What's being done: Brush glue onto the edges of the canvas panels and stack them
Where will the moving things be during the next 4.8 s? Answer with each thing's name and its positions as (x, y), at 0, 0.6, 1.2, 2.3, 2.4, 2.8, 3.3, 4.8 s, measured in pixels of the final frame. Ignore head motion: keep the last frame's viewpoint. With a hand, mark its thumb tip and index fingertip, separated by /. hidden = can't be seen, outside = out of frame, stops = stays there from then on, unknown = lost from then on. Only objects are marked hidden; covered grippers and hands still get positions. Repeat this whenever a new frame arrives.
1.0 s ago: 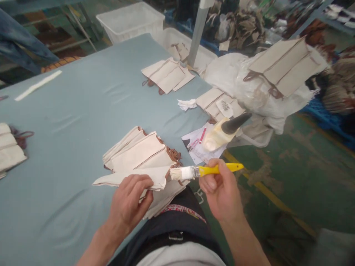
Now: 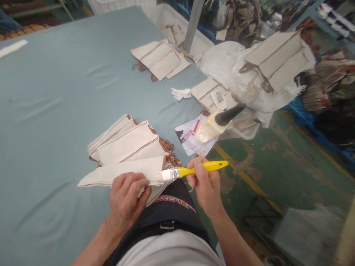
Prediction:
yellow-handled glue brush: (191, 171) (183, 174) (178, 169) (184, 182) (181, 191) (178, 204) (211, 184) (172, 153)
cream canvas panel with brown trim: (125, 172) (124, 174) (123, 175) (126, 178) (126, 179) (125, 179) (123, 167) (120, 171)
left hand: (146, 181)/(148, 185) (142, 185)/(144, 190) (145, 185)/(145, 191) (151, 187)/(152, 190) (151, 186)/(151, 190) (152, 185)/(151, 190) (143, 158)/(141, 161) (139, 156)/(135, 163)
right hand: (196, 159)/(188, 171) (182, 164)/(179, 177) (176, 160)/(173, 172) (178, 175)/(177, 185) (174, 184)/(175, 196) (169, 198)/(165, 205) (207, 176)/(198, 181) (171, 149)/(167, 152)

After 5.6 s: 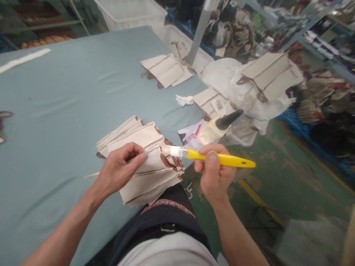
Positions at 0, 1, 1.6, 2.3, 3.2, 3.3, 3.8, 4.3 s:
yellow-handled glue brush: (206, 157) (220, 164) (231, 157) (187, 155) (169, 169) (177, 169) (171, 178) (181, 173)
cream canvas panel with brown trim: (133, 166) (131, 154) (133, 155) (126, 169) (125, 172) (125, 172) (121, 179) hidden
left hand: (147, 155)/(143, 160) (157, 161)/(155, 172) (149, 165)/(159, 163) (136, 192)/(144, 188) (140, 184)/(141, 194) (139, 185)/(140, 196) (129, 192)/(132, 209) unknown
right hand: (210, 150)/(198, 155) (227, 155)/(217, 161) (239, 148)/(227, 155) (187, 148)/(183, 157) (163, 171)/(166, 176) (169, 171)/(171, 177) (161, 180)/(165, 188) (186, 167)/(176, 172)

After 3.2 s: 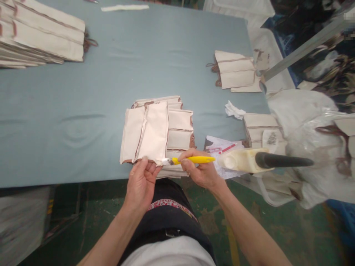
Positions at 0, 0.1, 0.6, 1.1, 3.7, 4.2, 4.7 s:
yellow-handled glue brush: (187, 160) (195, 167) (187, 171) (218, 176) (208, 228) (205, 225) (243, 211)
cream canvas panel with brown trim: (145, 134) (145, 135) (140, 138) hidden (198, 153) (196, 154) (198, 152)
left hand: (151, 154)/(146, 164) (150, 154)/(144, 164) (139, 154)/(133, 169) unknown
right hand: (181, 158)/(178, 165) (187, 162)/(184, 169) (177, 165)/(173, 174) (236, 174)/(207, 169) (205, 215)/(196, 220) (209, 213)/(197, 220) (263, 215)/(231, 202)

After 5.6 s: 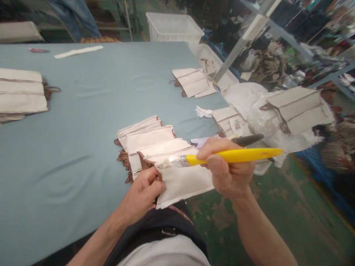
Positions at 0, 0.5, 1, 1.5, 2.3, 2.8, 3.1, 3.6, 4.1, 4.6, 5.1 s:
yellow-handled glue brush: (216, 157) (224, 165) (230, 177) (232, 219) (210, 208) (206, 192) (215, 174) (207, 166) (212, 171) (205, 194) (219, 215)
cream canvas panel with brown trim: (175, 170) (177, 174) (174, 166) (179, 168) (174, 166) (174, 165) (173, 170) (174, 171) (178, 190) (174, 207) (177, 210)
left hand: (167, 187)/(165, 186) (168, 193)/(168, 191) (167, 188)/(169, 200) (175, 192)/(175, 205) (173, 190)/(173, 202) (176, 193)/(173, 196) (166, 184)/(168, 183) (167, 182)/(160, 185) (172, 201)/(174, 197) (163, 212)/(158, 213) (166, 213)/(161, 214)
right hand: (203, 155)/(192, 162) (202, 161)/(195, 168) (216, 166)/(207, 171) (216, 200)/(212, 207) (200, 190)/(200, 205) (200, 178)/(202, 194) (215, 162)/(215, 179) (206, 154)/(203, 166) (189, 174)/(192, 179) (171, 201)/(179, 206) (198, 208)/(196, 215)

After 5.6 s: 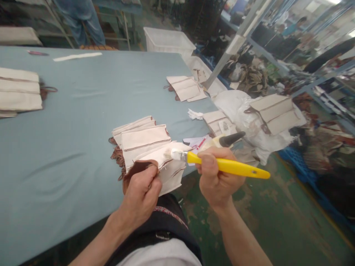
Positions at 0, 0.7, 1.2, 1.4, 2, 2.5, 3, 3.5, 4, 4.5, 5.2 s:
yellow-handled glue brush: (214, 163) (210, 153) (197, 170) (202, 156) (193, 164) (210, 151) (193, 157) (176, 160) (168, 152) (173, 161) (161, 167)
cream canvas panel with brown trim: (158, 167) (157, 159) (157, 157) (157, 157) (161, 158) (165, 138) (139, 147) (138, 146) (135, 143) (135, 141) (138, 138)
left hand: (156, 175)/(152, 190) (155, 170)/(153, 184) (154, 170)/(151, 182) (152, 169)/(147, 182) (153, 172)/(153, 184) (148, 153)/(161, 153) (150, 175)/(153, 171) (140, 166)/(143, 176) (136, 167)/(141, 175) (138, 162)/(139, 174) (138, 158)/(139, 168)
right hand: (202, 154)/(196, 159) (195, 142)/(195, 160) (182, 157)/(182, 169) (195, 148)/(191, 162) (190, 152)/(184, 168) (219, 131)/(211, 155) (199, 145)/(194, 157) (178, 150)/(174, 159) (165, 142)/(164, 154) (159, 156)/(158, 161) (148, 156)/(147, 163)

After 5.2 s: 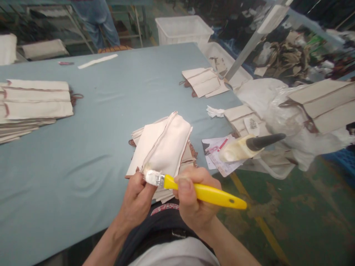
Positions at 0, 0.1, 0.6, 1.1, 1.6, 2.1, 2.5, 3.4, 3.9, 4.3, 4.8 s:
yellow-handled glue brush: (193, 189) (199, 180) (191, 188) (208, 176) (202, 211) (243, 216) (224, 200) (214, 166) (205, 206) (226, 223) (210, 197)
cream canvas panel with brown trim: (161, 148) (160, 148) (158, 148) (156, 149) (157, 153) (161, 153) (160, 152) (161, 155) stops
left hand: (163, 172)/(163, 181) (161, 172)/(161, 184) (161, 173)/(161, 185) (161, 180)/(162, 192) (162, 183)/(162, 199) (166, 184)/(168, 196) (168, 185)/(169, 199) (172, 186)/(175, 196) (171, 186)/(172, 201) (170, 187)/(166, 203) (172, 184)/(166, 200)
right hand: (177, 176)/(175, 183) (188, 166)/(185, 173) (175, 178)/(176, 187) (194, 162)/(192, 174) (189, 195)/(187, 205) (207, 196)/(207, 210) (203, 187)/(203, 198) (195, 154)/(201, 169) (187, 195)/(188, 194) (200, 215)/(194, 210) (205, 192)/(198, 195)

